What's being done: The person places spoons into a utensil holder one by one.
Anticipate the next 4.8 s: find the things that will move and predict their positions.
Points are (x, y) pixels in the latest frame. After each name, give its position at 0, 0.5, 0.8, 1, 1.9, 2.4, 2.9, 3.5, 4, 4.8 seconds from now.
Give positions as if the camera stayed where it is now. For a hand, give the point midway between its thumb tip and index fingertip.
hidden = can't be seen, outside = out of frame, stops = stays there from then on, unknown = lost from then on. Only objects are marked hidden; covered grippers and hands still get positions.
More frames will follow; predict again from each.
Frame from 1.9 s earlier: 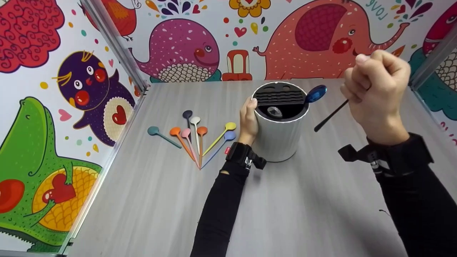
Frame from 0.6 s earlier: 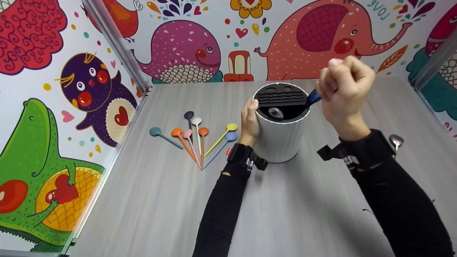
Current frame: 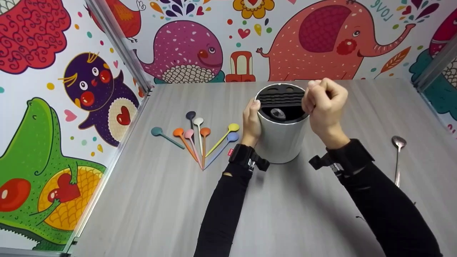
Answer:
right hand: (314, 95) (304, 103) (303, 106) (303, 106) (307, 105) (315, 104) (340, 102) (370, 100) (378, 113) (396, 139)

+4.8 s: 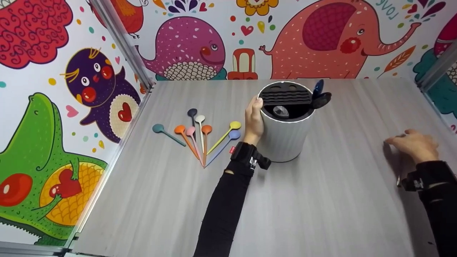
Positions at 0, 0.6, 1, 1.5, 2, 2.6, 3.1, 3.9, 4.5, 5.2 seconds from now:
silver metal spoon: (399, 161) (406, 159) (394, 158) (377, 155) (353, 157) (330, 137) (345, 156) (338, 141) (338, 125) (346, 102)

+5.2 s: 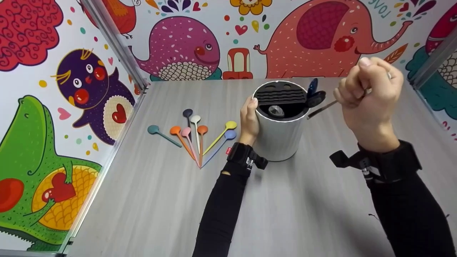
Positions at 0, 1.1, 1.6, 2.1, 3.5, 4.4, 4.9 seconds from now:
silver metal spoon: (339, 101) (306, 112) (305, 110) (304, 108) (299, 113) stops
right hand: (366, 80) (311, 96) (297, 103) (290, 107) (292, 115) (317, 102) (303, 91)

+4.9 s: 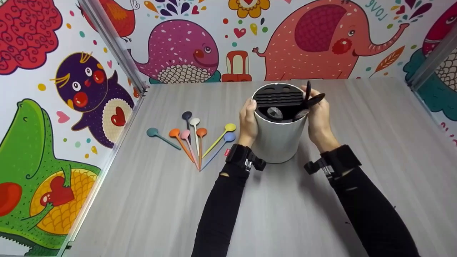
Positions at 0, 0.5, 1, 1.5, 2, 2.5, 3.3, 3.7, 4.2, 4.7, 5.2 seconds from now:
yellow plastic spoon: (218, 140) (218, 140) (218, 140) (218, 140) (218, 140) (218, 140) (214, 142) (212, 143) (228, 134) (246, 124) (237, 122)
left hand: (256, 105) (257, 105) (256, 105) (257, 104) (244, 99) (235, 119) (233, 132) (236, 131) (239, 130) stops

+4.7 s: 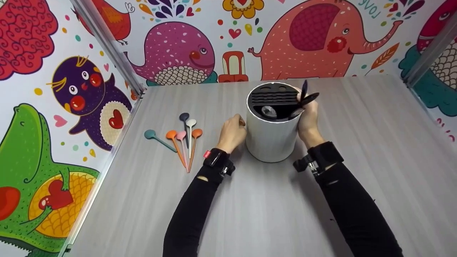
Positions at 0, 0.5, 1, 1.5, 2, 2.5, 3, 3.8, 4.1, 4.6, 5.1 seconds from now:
yellow plastic spoon: (241, 124) (233, 122) (233, 114) (233, 103) (236, 103) (246, 99) (260, 109) (260, 111) (257, 111) (261, 104) (263, 97)
left hand: (242, 129) (239, 128) (238, 119) (241, 107) (231, 81) (235, 78) (255, 93) (254, 88) (250, 87) (260, 86) (273, 93)

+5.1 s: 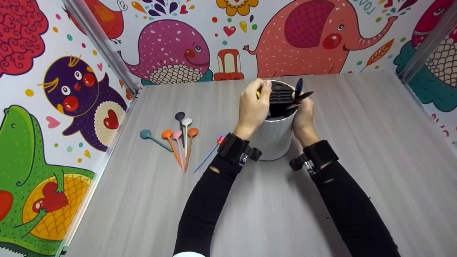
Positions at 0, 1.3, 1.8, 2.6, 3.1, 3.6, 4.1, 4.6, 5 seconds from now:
yellow plastic spoon: (258, 95) (279, 112) stops
light blue plastic spoon: (211, 153) (211, 153) (211, 153) hidden hidden (227, 124) (230, 119) (228, 106) (230, 122)
left hand: (268, 91) (254, 96) (226, 91) (227, 137) (225, 135) (226, 126) (232, 121) (230, 107) (230, 89)

